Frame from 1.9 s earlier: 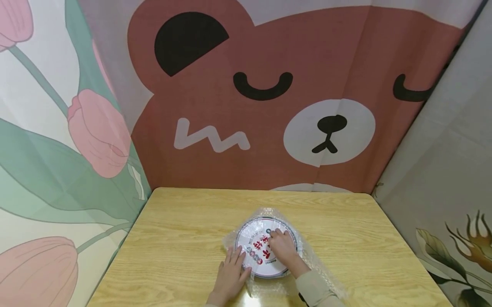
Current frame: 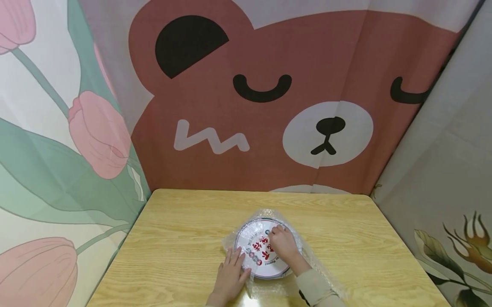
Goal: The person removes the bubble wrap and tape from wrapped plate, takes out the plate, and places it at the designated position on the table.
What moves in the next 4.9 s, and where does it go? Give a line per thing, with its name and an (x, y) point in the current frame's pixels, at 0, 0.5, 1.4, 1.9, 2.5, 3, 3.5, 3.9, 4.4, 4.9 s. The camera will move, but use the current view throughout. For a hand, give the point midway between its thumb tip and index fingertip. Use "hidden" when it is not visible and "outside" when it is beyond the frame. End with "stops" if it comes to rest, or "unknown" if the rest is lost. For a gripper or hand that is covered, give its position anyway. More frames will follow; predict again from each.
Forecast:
right hand: (274, 238) (276, 238) (280, 237) (284, 235) (288, 232) (292, 229) (297, 229) (301, 222) (306, 224) (309, 227)

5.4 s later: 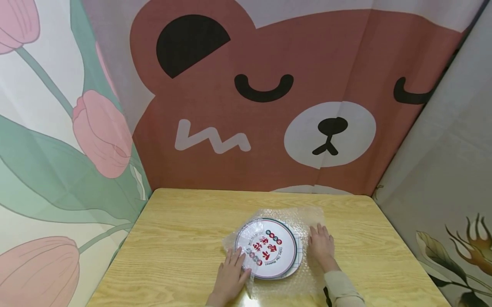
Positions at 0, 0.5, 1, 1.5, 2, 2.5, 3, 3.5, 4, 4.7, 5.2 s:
right hand: (313, 233) (314, 237) (313, 239) (314, 238) (315, 238) (315, 238) (314, 236) (314, 233) (314, 233) (307, 235) (304, 237)

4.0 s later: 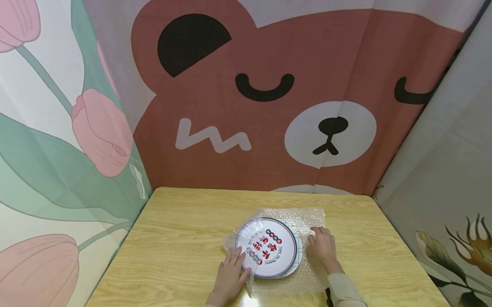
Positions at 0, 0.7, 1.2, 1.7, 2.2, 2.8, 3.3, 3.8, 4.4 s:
right hand: (314, 233) (307, 235) (304, 236) (302, 237) (300, 238) (297, 238) (294, 237) (291, 236) (287, 237)

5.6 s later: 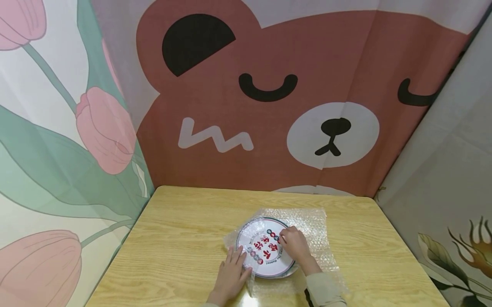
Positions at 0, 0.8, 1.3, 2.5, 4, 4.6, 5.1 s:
right hand: (283, 238) (277, 239) (272, 239) (270, 240) (268, 239) stops

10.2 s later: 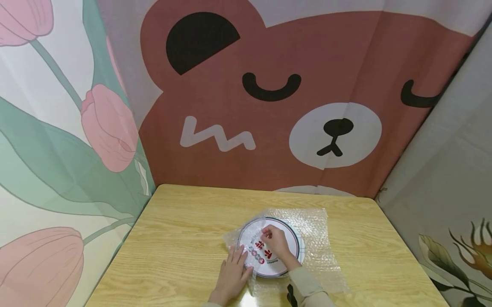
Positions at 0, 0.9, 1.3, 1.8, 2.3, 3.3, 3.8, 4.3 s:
right hand: (264, 236) (262, 233) (261, 230) (259, 227) (256, 224) (245, 215) (233, 219) (224, 229)

